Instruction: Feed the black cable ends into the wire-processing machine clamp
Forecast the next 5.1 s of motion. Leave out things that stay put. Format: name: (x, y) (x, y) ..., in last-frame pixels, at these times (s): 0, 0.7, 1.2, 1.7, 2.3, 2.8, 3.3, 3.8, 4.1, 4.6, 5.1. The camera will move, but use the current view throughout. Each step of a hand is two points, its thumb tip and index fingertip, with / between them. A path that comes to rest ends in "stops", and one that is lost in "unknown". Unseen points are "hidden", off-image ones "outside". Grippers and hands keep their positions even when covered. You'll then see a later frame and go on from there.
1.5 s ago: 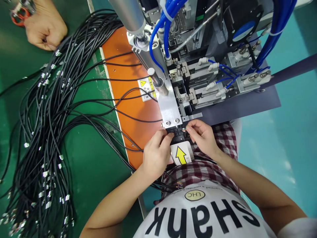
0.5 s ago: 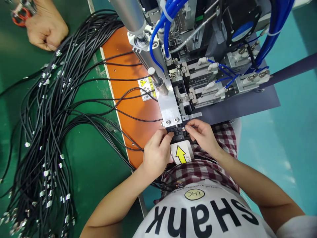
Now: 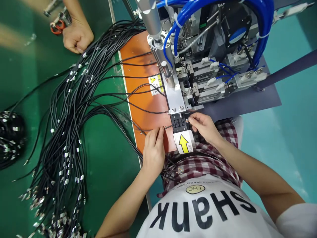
black cable: (132, 122) (129, 102) stops
black cable: hidden (128, 128) (126, 138) (125, 126) (126, 128) stops
left hand: (160, 140)/(164, 127) (157, 137)/(165, 129) (168, 150)/(172, 145) (182, 145)/(185, 141) (179, 147)/(184, 141) (179, 144)/(182, 145) (178, 143)/(179, 139) (179, 138)/(179, 138) (182, 140)/(183, 137) (181, 140)/(180, 137) (182, 140)/(180, 139)
right hand: (188, 118)/(189, 122) (212, 127)/(208, 128) (189, 150)/(187, 141) (189, 146)/(188, 140) (187, 141)/(188, 140) (187, 140)/(188, 137) (183, 139)/(184, 141) (183, 141)/(185, 144) (184, 139)/(186, 142) (183, 141)/(184, 144) (187, 139)/(183, 136)

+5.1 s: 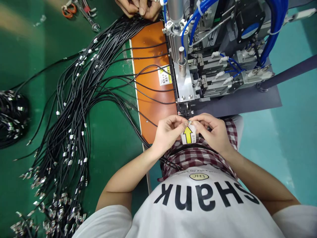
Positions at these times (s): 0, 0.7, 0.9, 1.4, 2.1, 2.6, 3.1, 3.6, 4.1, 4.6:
black cable: (138, 110) (140, 110) (142, 105) (145, 99) (147, 98) (148, 97) (148, 97) (147, 97) stops
left hand: (191, 124)/(187, 125) (192, 125)/(190, 124) (187, 125)/(189, 124) (182, 114)/(188, 111) (182, 113)/(188, 111) (183, 114)/(188, 111) (184, 115)/(190, 111) (184, 114)/(190, 111) stops
right hand: (194, 124)/(191, 122) (193, 121)/(194, 124) (198, 119)/(198, 121) (194, 108)/(196, 112) (194, 107)/(195, 111) (195, 107)/(196, 111) (195, 108)/(196, 111) (195, 108)/(197, 112) (199, 107)/(198, 110) (196, 111)/(196, 113)

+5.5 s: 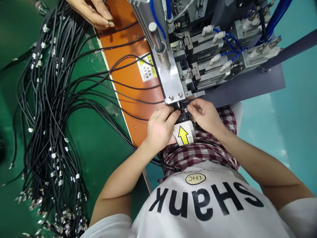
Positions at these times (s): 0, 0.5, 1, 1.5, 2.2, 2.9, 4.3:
black cable: (121, 108) (122, 109) (122, 109) (116, 96) stops
black cable: hidden hidden hidden hidden (120, 153) (121, 147) (122, 143)
left hand: (175, 118)/(181, 114) (172, 119)/(177, 114) (165, 130)/(171, 117) (159, 120)/(162, 106) (166, 152)/(172, 144) (182, 140)/(188, 135) (187, 140)/(186, 133)
right hand: (188, 108)/(190, 111) (192, 108)/(190, 111) (187, 108)/(188, 113) (209, 114)/(206, 116) (197, 139)/(195, 130) (194, 135)/(191, 132) (186, 133)/(189, 135)

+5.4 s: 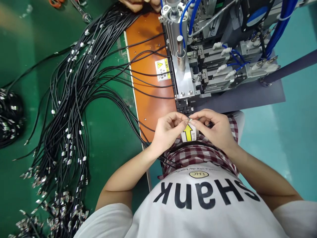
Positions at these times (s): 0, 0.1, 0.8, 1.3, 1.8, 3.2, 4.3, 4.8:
black cable: (138, 121) (138, 121) (139, 120) (141, 111) stops
left hand: (192, 122)/(188, 123) (192, 122)/(188, 123) (192, 124)/(190, 122) (183, 113)/(187, 114) (181, 109)/(187, 108) (183, 112)/(189, 108) (185, 112)/(189, 109) (182, 112)/(189, 109)
right hand: (192, 122)/(191, 119) (192, 121)/(190, 119) (194, 120)/(194, 122) (197, 108)/(198, 112) (194, 105)/(195, 109) stops

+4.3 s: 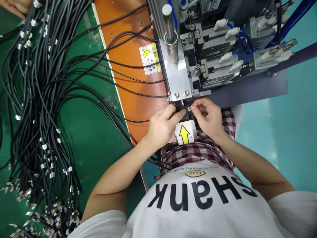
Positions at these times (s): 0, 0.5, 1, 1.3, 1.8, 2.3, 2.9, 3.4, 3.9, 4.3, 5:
black cable: (125, 119) (125, 117) (125, 118) (125, 119) (125, 118) (125, 118) (126, 117) (114, 84) (113, 77) stops
black cable: hidden hidden hidden hidden hidden hidden hidden hidden (115, 141) (111, 142) (103, 138)
left hand: (181, 118)/(185, 112) (178, 117)/(186, 111) (176, 117)/(184, 113) (177, 116)/(185, 113) (178, 116)/(184, 113) (178, 116)/(184, 113) (160, 131)/(164, 116) (157, 116)/(158, 101) (147, 170)/(143, 173) (132, 166)/(134, 170) (146, 153)/(147, 155)
right hand: (192, 107)/(193, 110) (193, 106)/(193, 110) (192, 106)/(193, 109) (195, 106)/(195, 109) (197, 108)/(195, 107) (191, 106)/(193, 111) (190, 108)/(192, 112) (215, 114)/(207, 116) (220, 128)/(215, 128) (215, 134)/(210, 133) (186, 163)/(179, 163)

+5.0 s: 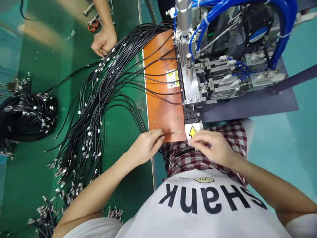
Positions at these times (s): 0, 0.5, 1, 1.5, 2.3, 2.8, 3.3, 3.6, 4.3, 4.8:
black cable: (140, 122) (150, 109) (152, 108) (152, 109) (152, 110) (152, 112) (151, 113) (151, 114) (152, 114) (153, 110)
left hand: (164, 139)/(164, 142) (189, 129)/(191, 126) (200, 126)/(202, 124) (198, 126)/(200, 124) (199, 126)/(199, 120) (197, 120)/(197, 122) (198, 123)/(195, 123) (197, 123)/(195, 123) (200, 125)/(196, 124) (197, 127)/(198, 123)
right hand: (193, 147)/(188, 147) (201, 128)/(199, 128) (206, 124)/(205, 125) (203, 125)/(205, 122) (202, 125)/(201, 126) (200, 124)/(200, 126) (199, 125)/(199, 127) (198, 125)/(198, 127) (199, 122)/(200, 125) (202, 121)/(204, 124)

